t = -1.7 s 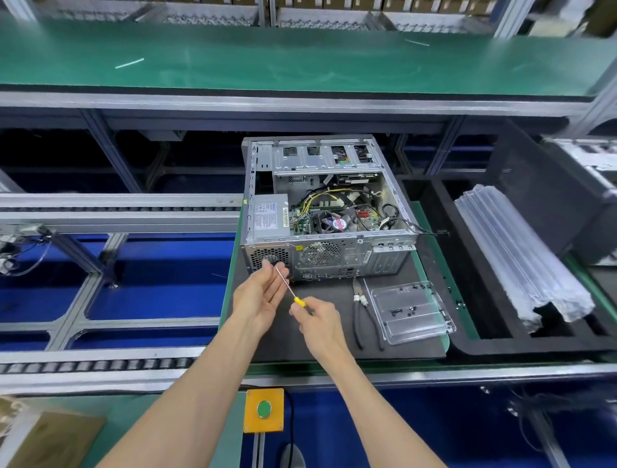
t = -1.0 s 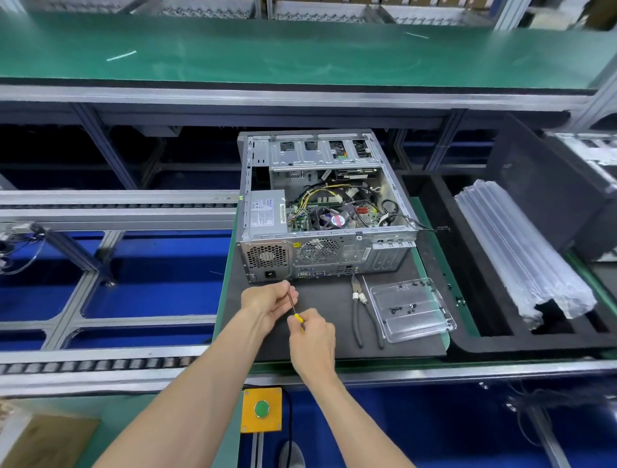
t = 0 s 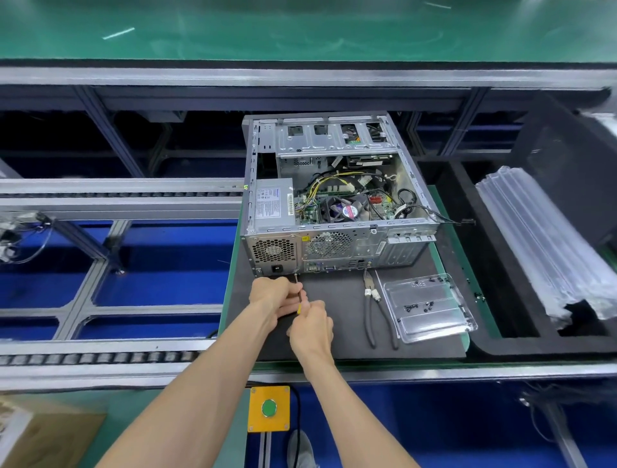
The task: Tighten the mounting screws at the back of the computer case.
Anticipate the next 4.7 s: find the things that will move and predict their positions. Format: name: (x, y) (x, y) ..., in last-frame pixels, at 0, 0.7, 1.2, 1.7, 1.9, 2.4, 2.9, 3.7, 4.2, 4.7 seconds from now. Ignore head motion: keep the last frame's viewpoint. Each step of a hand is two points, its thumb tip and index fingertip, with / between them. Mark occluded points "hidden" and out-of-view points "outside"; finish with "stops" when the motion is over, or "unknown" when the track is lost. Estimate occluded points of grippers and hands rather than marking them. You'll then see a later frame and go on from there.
left hand: (298, 289)/(298, 287) (311, 288)/(304, 295) (306, 292)/(301, 296) (290, 301)/(302, 296) (299, 296)/(299, 297) (296, 297)/(304, 295) (302, 292)/(303, 294) (303, 294)/(302, 297) (301, 293)/(302, 297) (298, 295)/(302, 296)
right hand: (307, 299)/(303, 310) (306, 307)/(309, 320) (297, 307)/(309, 313) (310, 303)/(297, 317) (294, 305)/(305, 316) (319, 309)/(300, 318) (304, 308)/(293, 321) (304, 304)/(296, 319) (297, 307)/(282, 320) (301, 311)/(289, 319)

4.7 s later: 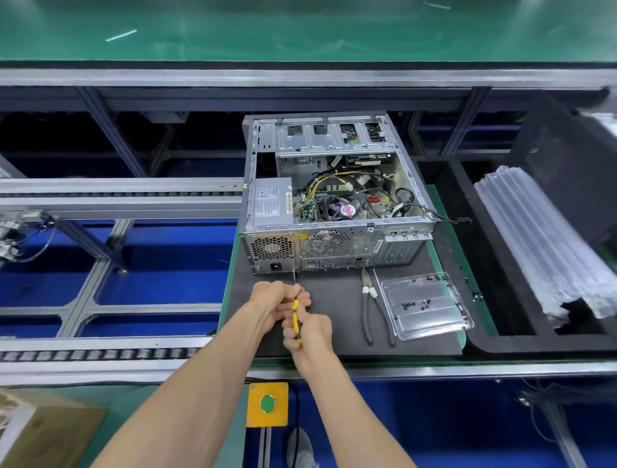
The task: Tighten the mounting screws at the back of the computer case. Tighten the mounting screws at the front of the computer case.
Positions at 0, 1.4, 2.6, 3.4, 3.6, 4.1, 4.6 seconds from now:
yellow-handled screwdriver: (296, 306) (460, 293) (461, 268) (491, 297) stops
left hand: (297, 292)/(301, 294) (408, 296)/(422, 303) (430, 269)/(444, 277) (451, 307)/(458, 303) (455, 308)/(459, 304) (459, 303)/(451, 305) (453, 301)/(447, 301)
right hand: (300, 308)/(287, 316) (461, 302)/(454, 310) (439, 267)/(440, 267) (476, 306)/(472, 305) (470, 303)/(466, 302) (470, 305)/(466, 303) (474, 305)/(467, 301)

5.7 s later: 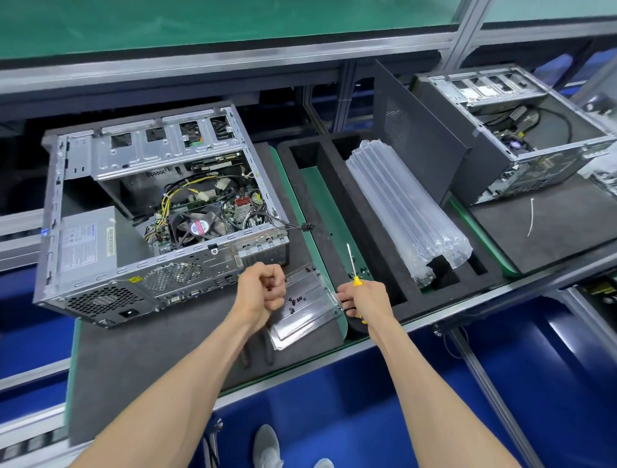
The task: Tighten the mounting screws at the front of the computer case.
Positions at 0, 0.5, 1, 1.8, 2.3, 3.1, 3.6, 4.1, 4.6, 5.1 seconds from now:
yellow-handled screwdriver: (358, 281) (356, 282) (355, 282) (354, 283) (377, 276) (361, 266) (358, 265) (350, 265) (361, 252) (363, 225)
left hand: (274, 275)/(272, 283) (258, 304)/(262, 309) (273, 298)/(279, 294) (328, 290)/(328, 290) (332, 269)/(336, 269) (344, 255)/(345, 249) (345, 256)/(342, 249) (345, 255)/(343, 249) (343, 248)/(341, 246) (347, 221)/(351, 227)
right hand: (347, 293)/(339, 291) (348, 294)/(338, 292) (348, 295)/(338, 292) (349, 297)/(337, 293) (369, 289)/(360, 285) (363, 273)/(361, 275) (357, 273)/(356, 272) (352, 269)/(352, 273) (355, 254)/(361, 260) (351, 226)/(352, 228)

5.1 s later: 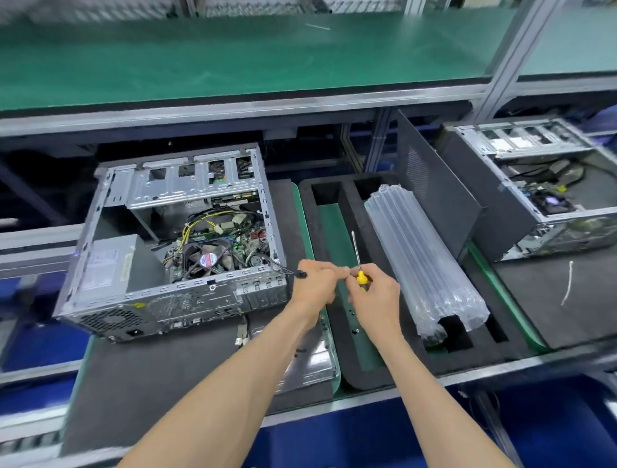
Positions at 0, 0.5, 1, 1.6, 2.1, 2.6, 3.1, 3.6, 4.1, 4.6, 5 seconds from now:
yellow-handled screwdriver: (362, 277) (308, 328) (188, 363) (186, 369) (183, 358) (211, 335) (217, 317) (236, 300) (248, 306) (231, 324) (212, 344)
black cooling fan: (205, 260) (205, 260) (205, 260) (205, 260) (205, 260) (205, 260) (205, 260) (203, 260) (192, 262) (171, 271) (189, 259)
small dark screws: hidden hidden hidden hidden hidden (159, 369) (103, 304) hidden hidden hidden hidden
left hand: (345, 270)/(349, 277) (270, 326)/(271, 339) (156, 313)/(169, 311) (162, 312)/(173, 318) (173, 301)/(179, 307) (163, 364)/(194, 324) (128, 294)/(149, 247) (212, 243)/(203, 248) (184, 252)/(176, 242) (201, 264)/(155, 270) (200, 267)/(163, 273)
right hand: (349, 276)/(350, 278) (299, 327)/(292, 317) (184, 366)/(186, 372) (178, 372)/(185, 375) (176, 359)/(182, 368) (202, 333)/(204, 339) (213, 316)/(206, 321) (230, 297)/(227, 307) (242, 305)/(240, 309) (224, 323)/(221, 327) (204, 343)/(200, 350)

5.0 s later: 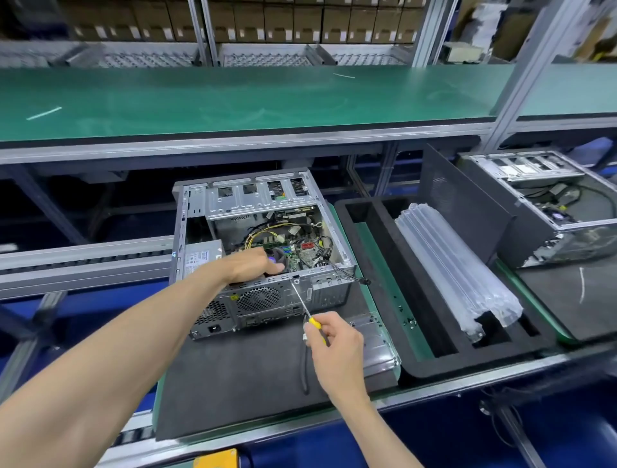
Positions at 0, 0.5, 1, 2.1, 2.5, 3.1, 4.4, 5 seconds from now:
yellow-handled screwdriver: (314, 321) (299, 327) (293, 329) (294, 325) stops
left hand: (284, 265)/(257, 268) (286, 263)/(266, 271) (293, 264)/(271, 274) (286, 266)/(257, 272) stops
right hand: (307, 321)/(305, 326) (293, 327)/(292, 329) (286, 330)/(288, 327) (290, 332)/(297, 328) (286, 327)/(293, 327) (286, 332)/(294, 332) (289, 324)/(295, 334) (288, 322)/(293, 338)

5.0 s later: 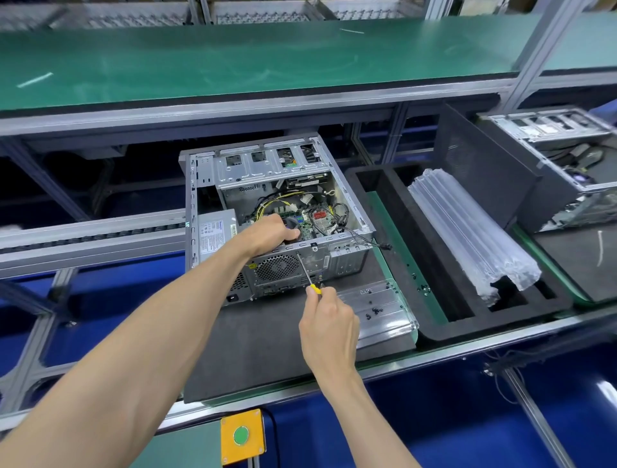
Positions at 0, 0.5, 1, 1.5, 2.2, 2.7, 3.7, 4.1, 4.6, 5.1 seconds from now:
left hand: (298, 230)/(275, 234) (298, 235)/(275, 235) (296, 237)/(276, 235) (293, 239)/(276, 230) (295, 243)/(272, 236) (296, 240)/(272, 236) (294, 242)/(274, 237) (294, 237)/(272, 239) (291, 220)/(264, 226) (291, 223)/(263, 228)

